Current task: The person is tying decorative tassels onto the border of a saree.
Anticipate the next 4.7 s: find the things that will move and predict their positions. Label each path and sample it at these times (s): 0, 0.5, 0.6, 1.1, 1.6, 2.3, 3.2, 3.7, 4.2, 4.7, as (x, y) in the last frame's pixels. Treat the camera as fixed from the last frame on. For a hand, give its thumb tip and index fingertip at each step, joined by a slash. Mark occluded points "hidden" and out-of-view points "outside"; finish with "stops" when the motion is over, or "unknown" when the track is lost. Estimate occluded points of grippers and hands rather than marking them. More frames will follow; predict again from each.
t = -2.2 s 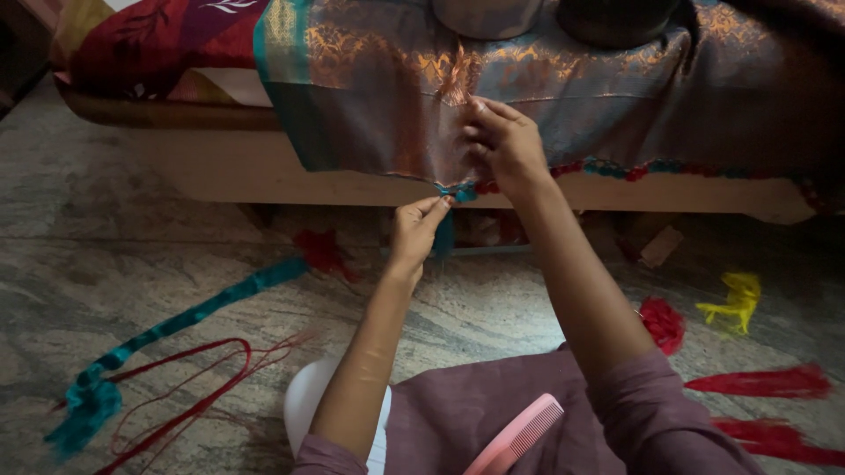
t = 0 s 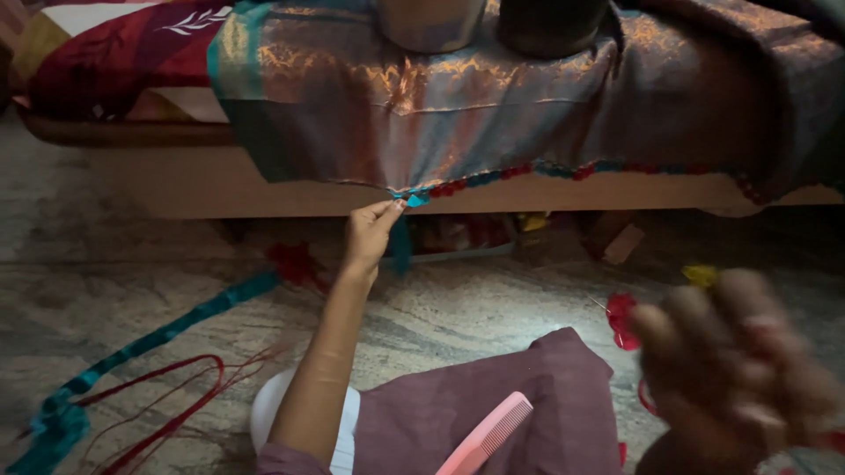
grey and copper saree with tassel border: (522, 99) (525, 102) (523, 102) (508, 107) (515, 114) (512, 105) (507, 105) stops
short teal thread bundle with needle: (400, 243) (404, 236) (404, 240) (406, 238) (416, 252) (424, 219) (415, 216) (415, 228) (416, 241) hidden
left hand: (399, 204)/(406, 204) (405, 203)/(411, 203) (406, 202)/(413, 202) (407, 205)/(414, 204) (412, 214)/(425, 214) (420, 212)/(422, 213) (413, 215)/(419, 213) (409, 213)/(406, 205) (405, 211)/(413, 214) (401, 212)/(398, 204)

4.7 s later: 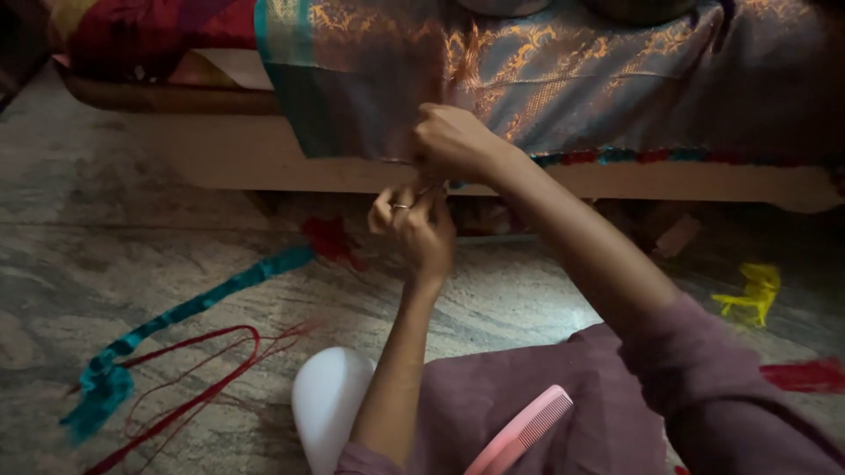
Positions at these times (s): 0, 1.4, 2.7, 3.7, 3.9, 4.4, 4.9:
left hand: (441, 191)/(439, 182) (456, 190)/(457, 194) (464, 173)/(464, 170) (446, 159)/(447, 160) (443, 161)/(437, 161) (463, 165)/(462, 158) (466, 161)/(458, 156)
right hand: (423, 168)/(434, 158) (478, 169)/(474, 173) (474, 166)/(475, 170) (477, 170)/(475, 171) (476, 175)/(474, 177) (477, 164)/(476, 158) (473, 159)/(476, 154)

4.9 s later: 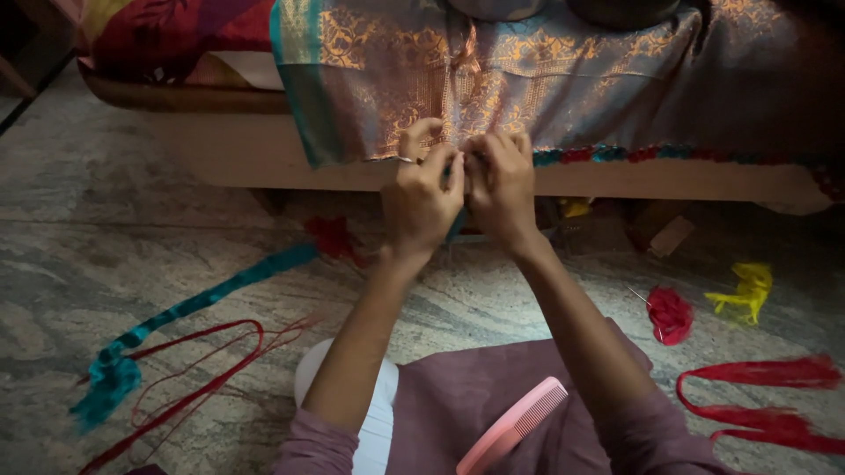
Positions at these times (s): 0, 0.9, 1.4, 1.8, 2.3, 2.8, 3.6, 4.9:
short teal thread bundle with needle: (458, 222) (459, 207) (455, 208) (459, 207) (457, 208) (458, 210) (465, 205) (442, 215)
left hand: (460, 157)/(452, 152) (452, 156)/(450, 153) (458, 166)/(452, 162) (449, 160)/(450, 158) (457, 166)/(453, 162) (460, 167)/(455, 162) (446, 155)/(442, 156) (449, 178)/(451, 190)
right hand: (468, 154)/(470, 150) (473, 163)/(471, 164) (471, 165)/(468, 161) (469, 174)/(465, 169) (470, 170)/(468, 168) (468, 172)/(464, 163) (489, 160)/(492, 159) (452, 200)/(457, 195)

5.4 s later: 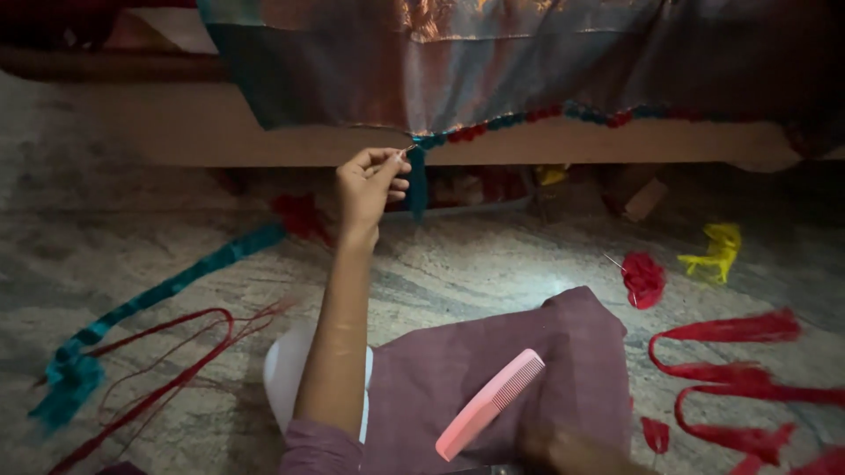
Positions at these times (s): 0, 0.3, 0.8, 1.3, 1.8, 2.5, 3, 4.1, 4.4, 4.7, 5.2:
grey and copper saree with tassel border: (528, 55) (522, 60) (524, 57) (523, 53) (524, 48) (531, 50) (523, 57) (514, 50) stops
short teal thread bundle with needle: (419, 185) (419, 185) (419, 185) (419, 185) (419, 185) (418, 204) (412, 197) (406, 200) (407, 202) (405, 209) (406, 211)
black-handled scissors: hidden hidden (512, 286) (492, 229) (502, 247) (522, 262) (544, 229) (511, 173) stops
left hand: (397, 155)/(401, 154) (388, 153)/(393, 154) (391, 161)/(396, 159) (394, 161)/(395, 160) (398, 164)/(390, 154) (414, 149)/(429, 152) (420, 152)/(431, 160) (412, 166)/(425, 173) stops

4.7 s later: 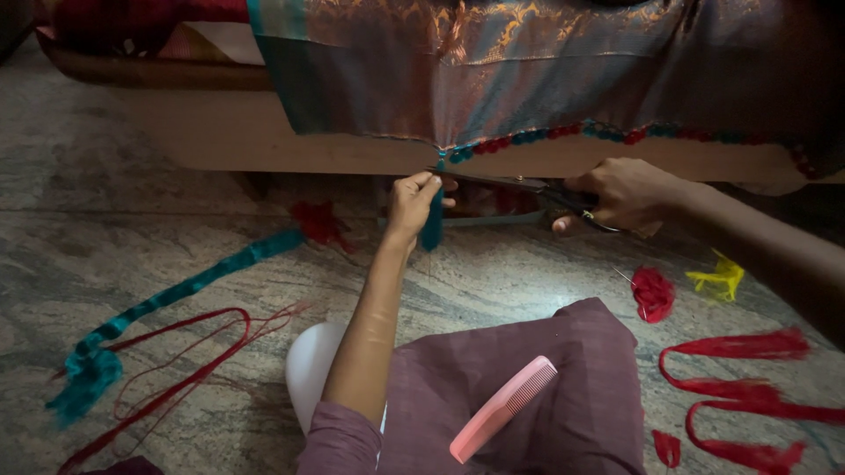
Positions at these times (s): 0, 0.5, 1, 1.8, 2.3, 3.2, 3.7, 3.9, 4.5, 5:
short teal thread bundle with needle: (432, 218) (432, 220) (428, 213) (455, 239) (443, 243) (562, 350) (565, 346) (564, 348) stops
black-handled scissors: (535, 187) (536, 191) (532, 209) (537, 455) stops
left hand: (438, 176)/(451, 183) (440, 176)/(452, 184) (425, 180)/(435, 184) (449, 204)/(462, 207) (416, 197)/(426, 200) (373, 163)/(393, 140) (411, 165)/(425, 162) (422, 184)/(427, 175) (440, 168)/(446, 176) (425, 176)/(417, 177)
right hand: (561, 230)/(587, 212) (561, 236)/(582, 213) (563, 254)/(588, 245) (498, 301)/(491, 281) (476, 292)/(480, 304) (589, 385)/(592, 387) (588, 376)/(596, 380) (589, 377)/(597, 379) (606, 407)/(618, 409) (672, 162)/(635, 175)

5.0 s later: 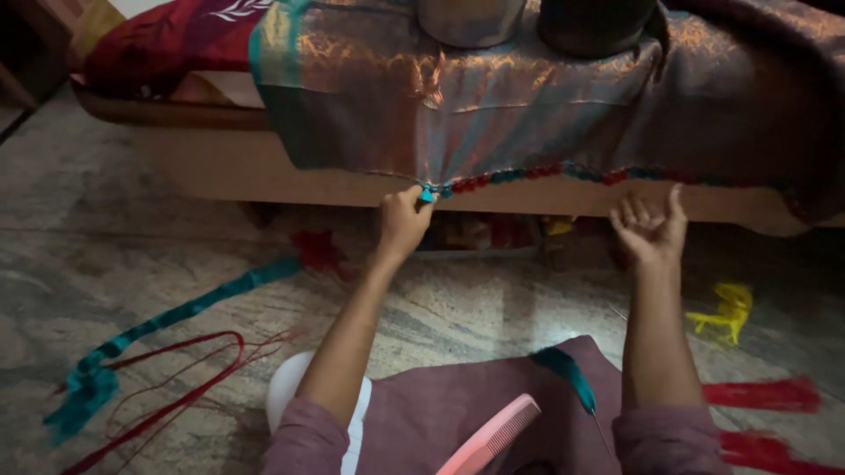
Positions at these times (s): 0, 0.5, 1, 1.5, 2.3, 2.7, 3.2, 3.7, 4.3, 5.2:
grey and copper saree with tassel border: (548, 99) (547, 100) (547, 100) (541, 98) (560, 95) (562, 97) (558, 93) (560, 92) (561, 88) (550, 97)
left hand: (435, 195)/(427, 195) (421, 199)/(416, 195) (403, 167)/(415, 178) (426, 176)/(435, 185) (453, 169)/(457, 174) (480, 186)/(474, 191) (488, 176)/(495, 171) (509, 192)/(512, 190) (430, 179)/(462, 162) (427, 177)/(443, 198)
right hand: (678, 187)/(642, 199) (718, 174)/(707, 178) (695, 186)/(664, 184) (817, 151)/(795, 133) outside outside/(844, 112) outside/(842, 112) outside outside/(844, 122) outside/(836, 130)

